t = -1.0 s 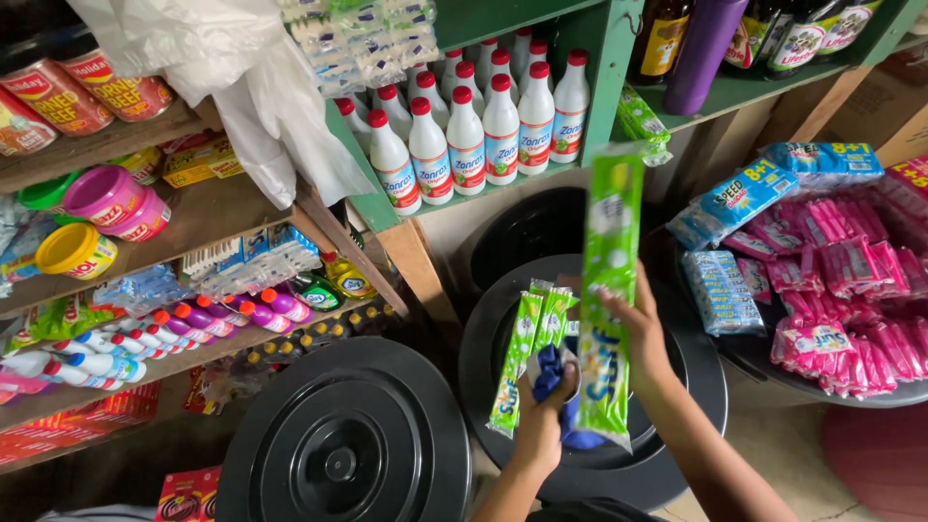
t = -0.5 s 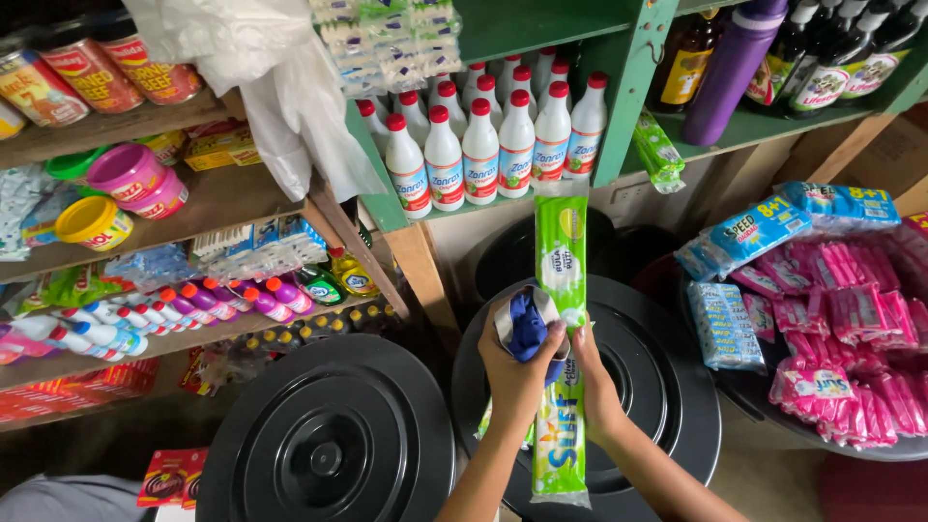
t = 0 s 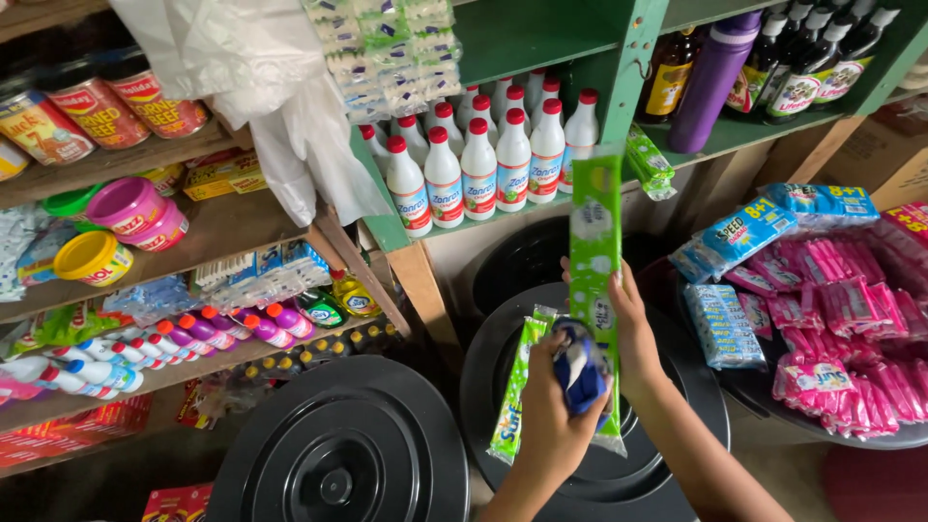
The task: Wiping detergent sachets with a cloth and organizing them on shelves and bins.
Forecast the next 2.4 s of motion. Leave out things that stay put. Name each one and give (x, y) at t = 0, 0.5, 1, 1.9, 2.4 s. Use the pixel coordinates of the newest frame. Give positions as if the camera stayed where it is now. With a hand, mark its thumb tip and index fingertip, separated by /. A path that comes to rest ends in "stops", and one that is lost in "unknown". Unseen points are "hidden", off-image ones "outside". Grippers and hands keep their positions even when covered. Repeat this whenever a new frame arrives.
green Surf detergent pack: (594, 297) (532, 333) (536, 182) outside hidden
blue cloth with white trim: (579, 367) (491, 219) (527, 297) outside outside
left hand: (611, 383)/(575, 337) (536, 242)/(519, 216) (558, 316)/(565, 303) outside outside
right hand: (612, 279)/(590, 251) (587, 280)/(517, 276) (544, 193)/(527, 152) (452, 8)/outside (441, 24)/outside

